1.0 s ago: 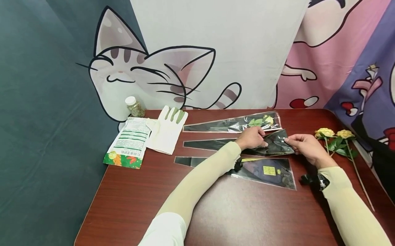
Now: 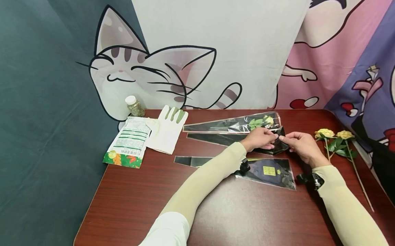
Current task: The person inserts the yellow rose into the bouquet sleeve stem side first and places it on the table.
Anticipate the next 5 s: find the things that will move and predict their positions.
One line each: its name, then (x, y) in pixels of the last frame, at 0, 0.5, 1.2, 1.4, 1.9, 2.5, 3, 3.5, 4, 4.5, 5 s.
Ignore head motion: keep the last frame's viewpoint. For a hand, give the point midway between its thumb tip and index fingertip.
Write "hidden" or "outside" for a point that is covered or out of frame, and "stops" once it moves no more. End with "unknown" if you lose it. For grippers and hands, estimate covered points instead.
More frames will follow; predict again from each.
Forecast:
yellow rose: (327, 146) (327, 146) (327, 146) (327, 146) (327, 146) (327, 146) (327, 146) (327, 146) (325, 151) (322, 147) (319, 132)
right hand: (282, 139) (281, 141) (283, 139) (283, 139) (283, 140) (290, 140) (311, 144) (327, 156) (327, 166) (321, 168) (311, 155)

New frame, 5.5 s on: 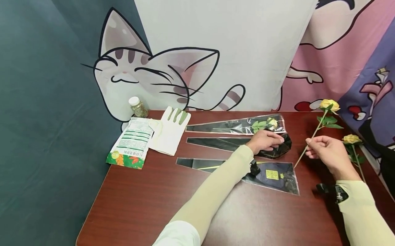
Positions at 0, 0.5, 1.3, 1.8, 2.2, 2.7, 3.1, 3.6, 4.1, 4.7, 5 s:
black bouquet sleeve: (236, 143) (236, 144) (236, 143) (237, 143) (236, 143) (233, 152) (234, 148) (234, 145) stops
yellow rose: (321, 122) (325, 113) (333, 107) (331, 111) (332, 115) (330, 119) (324, 121) (323, 123) (325, 124) (319, 129) (317, 132)
left hand: (284, 141) (285, 141) (285, 139) (286, 139) (287, 138) (286, 137) (288, 135) (286, 134) stops
right hand: (308, 142) (307, 130) (313, 121) (308, 125) (308, 129) (302, 131) (297, 133) (298, 131) (303, 131) (300, 134) (298, 135)

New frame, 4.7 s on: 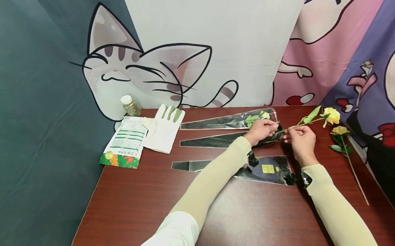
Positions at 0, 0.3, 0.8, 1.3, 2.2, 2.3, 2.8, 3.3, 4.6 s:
yellow rose: (310, 122) (309, 125) (310, 124) (308, 123) (299, 125) (297, 126) (293, 125) (292, 128) (285, 131)
right hand: (292, 128) (290, 129) (296, 124) (301, 124) (293, 128) (291, 129) (291, 126) (298, 124) (289, 129)

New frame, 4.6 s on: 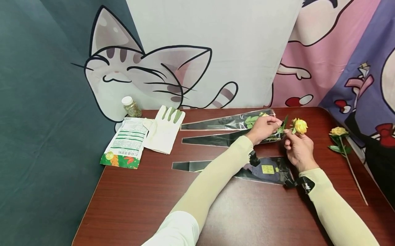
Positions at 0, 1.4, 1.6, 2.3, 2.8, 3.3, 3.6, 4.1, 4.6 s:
yellow rose: (284, 131) (279, 134) (277, 133) (276, 134) (274, 135) (273, 136) (270, 137) stops

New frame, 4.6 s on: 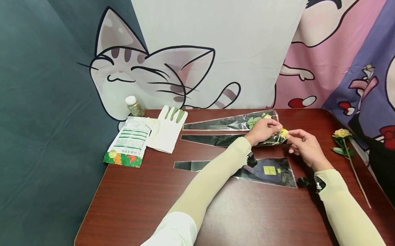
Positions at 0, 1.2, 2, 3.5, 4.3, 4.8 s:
yellow rose: (271, 139) (264, 143) (261, 144) (257, 141) stops
right hand: (287, 136) (278, 142) (283, 138) (285, 148) (285, 145) (287, 144)

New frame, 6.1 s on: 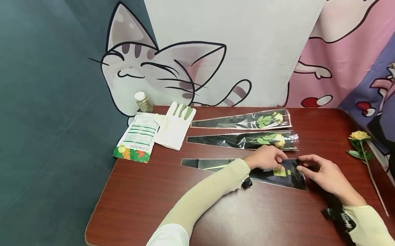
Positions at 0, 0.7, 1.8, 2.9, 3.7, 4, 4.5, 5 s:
bouquet sleeve with yellow label: (257, 172) (257, 173) (256, 173) (257, 174) (249, 165) stops
left hand: (288, 166) (282, 170) (280, 170) (284, 171) (299, 167) (298, 166) (298, 168) (297, 171)
right hand: (299, 164) (296, 165) (302, 166) (301, 171) (298, 172) (296, 173) (299, 173) (299, 175)

